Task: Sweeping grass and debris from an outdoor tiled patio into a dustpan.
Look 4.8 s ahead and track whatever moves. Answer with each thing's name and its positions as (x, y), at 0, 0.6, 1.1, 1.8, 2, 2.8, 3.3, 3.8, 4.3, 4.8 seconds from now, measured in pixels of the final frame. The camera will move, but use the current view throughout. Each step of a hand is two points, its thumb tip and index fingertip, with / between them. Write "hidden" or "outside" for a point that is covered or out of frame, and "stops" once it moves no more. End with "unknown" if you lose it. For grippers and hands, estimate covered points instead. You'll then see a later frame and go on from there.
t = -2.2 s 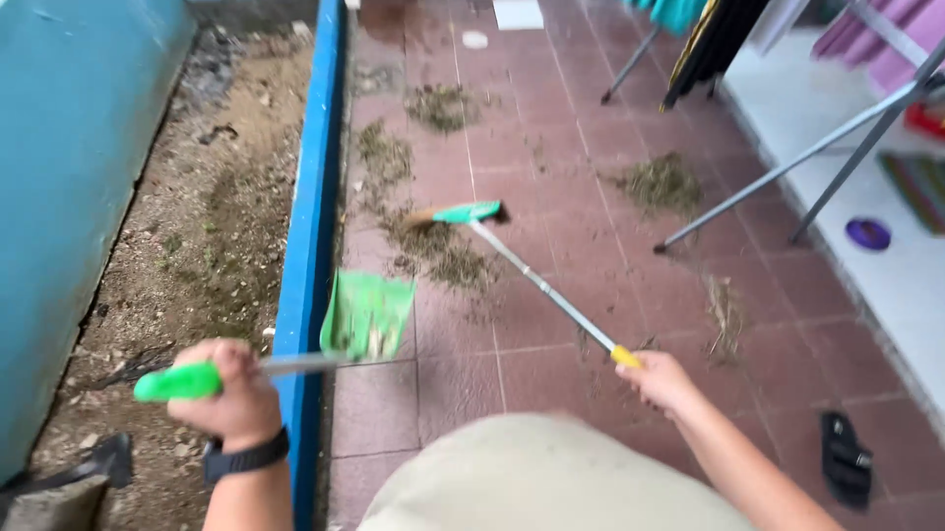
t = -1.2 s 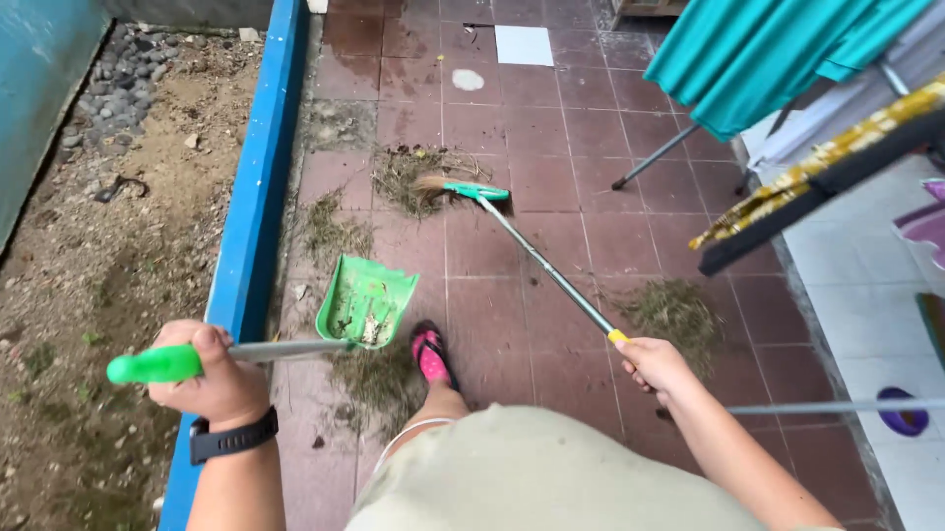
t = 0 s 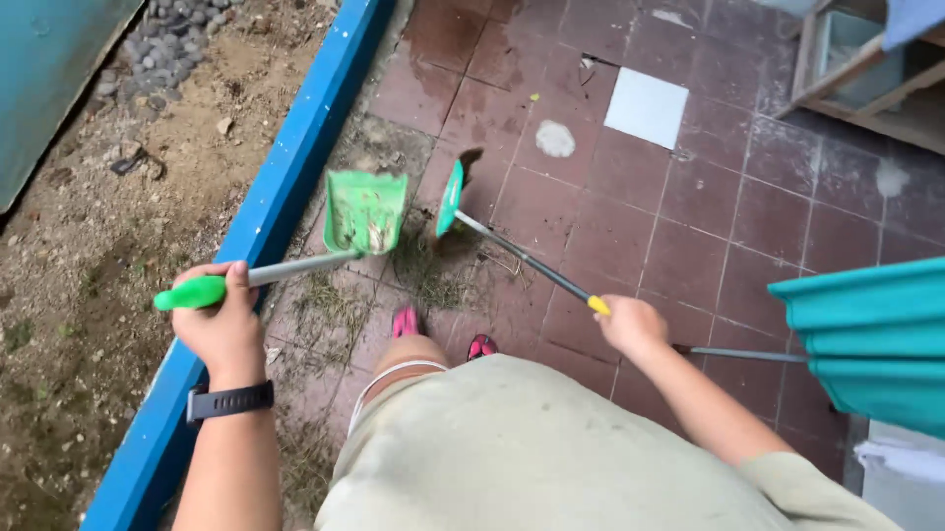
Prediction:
green broom with yellow grip: (495, 237) (564, 204) (508, 188) (646, 112) (652, 112) (622, 172) (676, 134) (589, 168) (616, 138) (542, 173)
green long-handled dustpan: (359, 224) (358, 177) (401, 146) (451, 102) (471, 108) (489, 138) (477, 139) (473, 141) (462, 140) (454, 135)
clump of grass and debris: (431, 258) (431, 258) (431, 258) (431, 258) (431, 258) (431, 258) (431, 258) (530, 104) (475, 135) (461, 133)
left hand: (236, 259)/(223, 268) (296, 205)/(282, 209) (344, 163)/(331, 160) (411, 116)/(404, 109) (429, 115)/(422, 107) (439, 136)/(436, 128) (433, 143)/(430, 133) (434, 137)/(430, 128) (425, 127)/(422, 120) (427, 135)/(423, 128)
right hand: (600, 317)/(602, 301) (645, 253)/(645, 255) (604, 260)/(593, 251) (687, 247)/(703, 243) (693, 255)/(707, 236) (680, 255)/(692, 255) (726, 220)/(734, 221) (667, 205)/(670, 224) (704, 175)/(700, 184) (608, 209)/(612, 218)

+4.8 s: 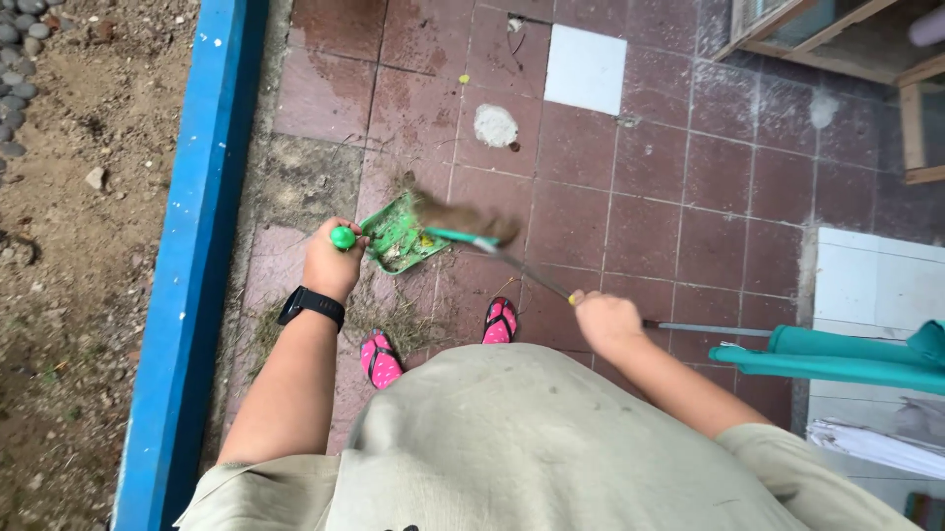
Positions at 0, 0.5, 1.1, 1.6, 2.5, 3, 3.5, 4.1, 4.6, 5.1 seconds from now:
green broom with yellow grip: (506, 258) (526, 271) (527, 250) (582, 226) (594, 149) (550, 143) (567, 45) (562, 101) (564, 71) (478, 165)
green long-handled dustpan: (397, 236) (389, 252) (389, 252) (436, 253) (434, 204) (463, 186) (451, 179) (451, 187) (446, 190) (447, 204)
clump of grass and debris: (405, 232) (396, 249) (396, 252) (433, 251) (432, 211) (459, 195) (451, 189) (450, 197) (447, 199) (446, 213)
left hand: (365, 244)/(358, 236) (366, 254)/(365, 221) (357, 225)/(354, 225) (359, 238)/(358, 219) (381, 212)/(372, 214) (427, 199)/(418, 205) (415, 216)/(409, 222) (408, 219)/(402, 226) (410, 213)/(402, 218) (410, 215)/(402, 226)
right hand: (587, 301)/(591, 302) (653, 308)/(653, 292) (668, 282)/(667, 259) (729, 254)/(724, 233) (671, 195)/(672, 193) (654, 110)/(660, 120) (700, 10)/(705, 20) (666, 56)/(657, 66) (653, 90)/(651, 96) (631, 131)/(614, 121)

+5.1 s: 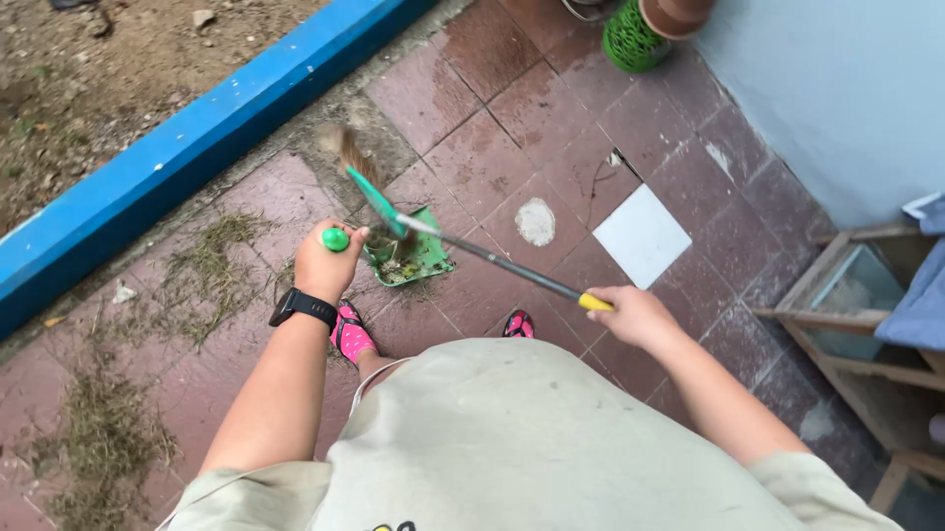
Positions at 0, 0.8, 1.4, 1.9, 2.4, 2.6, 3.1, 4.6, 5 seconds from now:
green broom with yellow grip: (450, 240) (319, 198) (444, 202) (326, 208) (466, 218) (497, 196) (502, 234) (504, 257) (473, 294)
green long-handled dustpan: (403, 251) (337, 316) (366, 297) (360, 303) (373, 314) (391, 295) (384, 273) (364, 272) (344, 276)
clump of grass and debris: (405, 257) (337, 316) (365, 294) (360, 303) (371, 313) (392, 297) (386, 273) (364, 274) (346, 276)
left hand: (362, 235)/(350, 239) (292, 405)/(286, 418) (315, 361)/(307, 367) (313, 396)/(304, 404) (327, 371)/(317, 374) (325, 340)/(317, 344) (314, 289)/(305, 295) (307, 270)/(300, 270) (278, 278)/(271, 282)
right hand: (592, 316)/(589, 296) (420, 243)/(414, 225) (556, 242)/(548, 226) (426, 240)/(417, 224) (597, 257)/(588, 242) (645, 262)/(642, 242) (588, 311)/(593, 298) (622, 340)/(621, 328) (557, 355)/(562, 347)

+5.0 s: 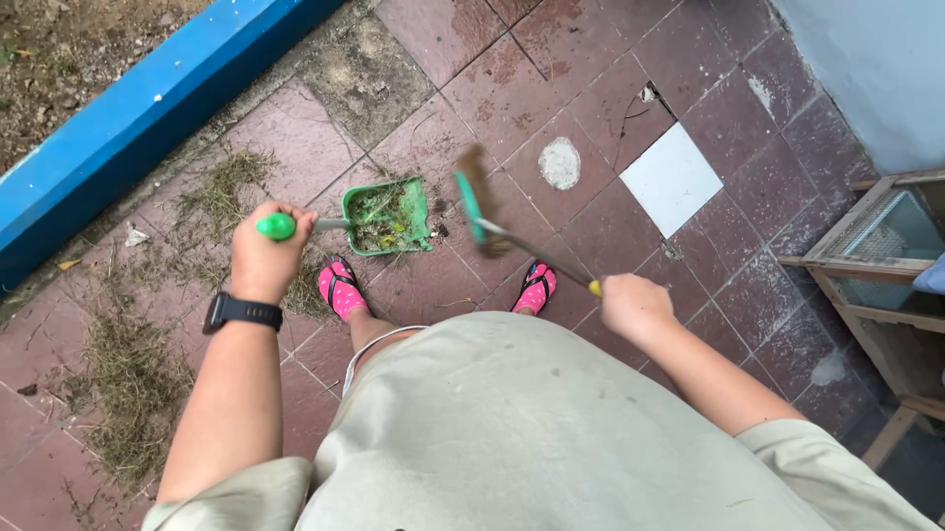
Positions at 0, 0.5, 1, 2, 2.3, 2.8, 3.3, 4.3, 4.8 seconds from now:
green broom with yellow grip: (514, 239) (486, 210) (462, 230) (524, 164) (541, 174) (464, 165) (566, 112) (459, 14) outside
green long-handled dustpan: (380, 218) (372, 231) (341, 231) (327, 147) outside outside (400, 141) (316, 121) (360, 46)
clump of grass and debris: (382, 218) (368, 231) (339, 231) (332, 147) outside outside (411, 140) (326, 116) (371, 45)
left hand: (310, 221)/(303, 225) (302, 231)/(294, 234) (282, 223)/(269, 226) outside outside outside (62, 281)/(53, 282) outside/(19, 186) (39, 198)/(63, 198)
right hand: (604, 304)/(608, 295) (659, 294)/(662, 265) (576, 288)/(579, 273) (669, 236)/(674, 218) (676, 227)/(681, 208) (660, 208)/(646, 191) (681, 163)/(682, 170) (706, 126)/(701, 115) (897, 48)/outside

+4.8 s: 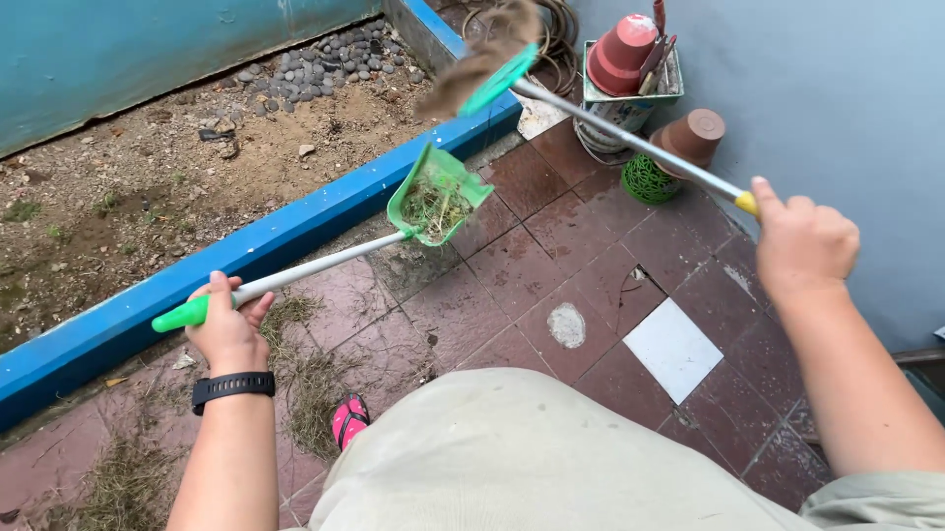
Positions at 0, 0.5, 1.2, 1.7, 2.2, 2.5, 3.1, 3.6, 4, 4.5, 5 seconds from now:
green broom with yellow grip: (569, 109) (577, 235) (496, 346) (441, 279) (477, 327) (534, 325) (513, 303) (536, 342) (540, 336) (560, 326) (500, 298)
green long-handled dustpan: (427, 207) (382, 191) (374, 218) (360, 185) (357, 205) (400, 234) (429, 194) (474, 279) (530, 249) (523, 225) (479, 201)
clump of grass and debris: (434, 207) (388, 189) (379, 213) (369, 176) (362, 203) (405, 232) (434, 193) (479, 280) (534, 249) (527, 226) (483, 202)
left hand: (208, 275)/(218, 280) (108, 313)/(124, 318) (122, 350)/(139, 353) (57, 381)/(95, 372) (133, 343)/(151, 346) (192, 319)/(202, 325) (213, 271)/(230, 277) (303, 271)/(302, 276) (346, 219)/(349, 228) (320, 205)/(327, 214) (281, 217)/(281, 222)
right hand: (763, 215)/(764, 184) (696, 316)/(691, 291) (609, 364)/(605, 364) (572, 317)/(558, 303) (587, 370)/(579, 362) (645, 390)/(640, 381) (596, 373)/(587, 368) (617, 439)/(612, 421) (594, 404)/(565, 390) (628, 429)/(619, 411) (583, 407)/(570, 383)

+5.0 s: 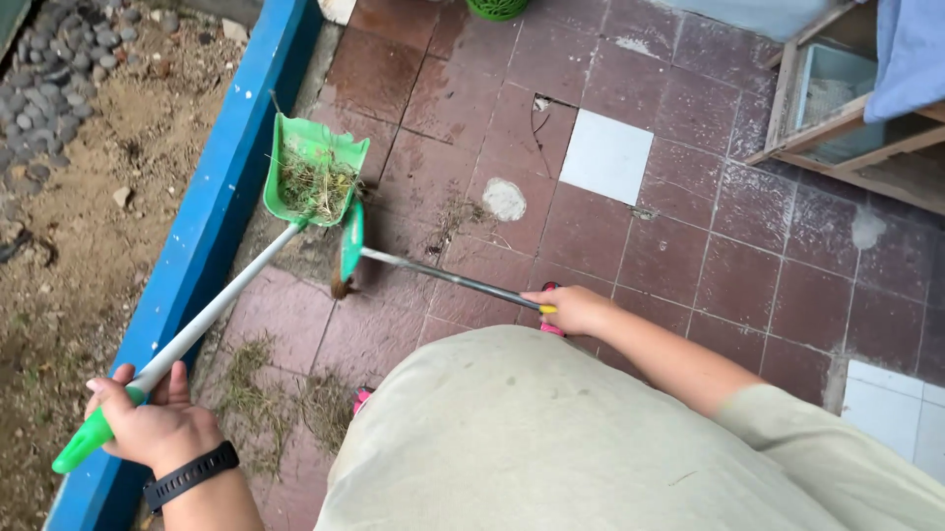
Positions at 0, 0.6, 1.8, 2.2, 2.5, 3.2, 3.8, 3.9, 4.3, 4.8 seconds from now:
green broom with yellow grip: (408, 264) (531, 212) (583, 227) (520, 245) (555, 189) (486, 227) (581, 159) (552, 168) (501, 217) (526, 227)
green long-handled dustpan: (309, 186) (338, 226) (434, 264) (429, 270) (430, 274) (415, 274) (419, 273) (420, 274) (416, 277) (416, 284)
clump of grass and debris: (314, 183) (345, 228) (438, 267) (433, 273) (432, 278) (415, 276) (419, 275) (420, 276) (416, 279) (416, 285)
left hand: (87, 384)/(98, 383) (164, 367)/(172, 372) (359, 272)/(348, 262) (360, 272)/(367, 266) (328, 285)/(332, 278) (335, 274)/(344, 269) (344, 268)/(352, 262) (344, 268)/(354, 261) (341, 269)/(350, 262) (339, 271)/(340, 263)
right hand: (546, 317)/(523, 299) (659, 280)/(644, 258) (669, 322)/(661, 304) (643, 331)/(640, 311) (661, 308)/(658, 282) (604, 314)/(606, 300) (660, 278)/(666, 255) (650, 273)/(648, 262) (628, 302)/(624, 276) (594, 269)/(596, 277)

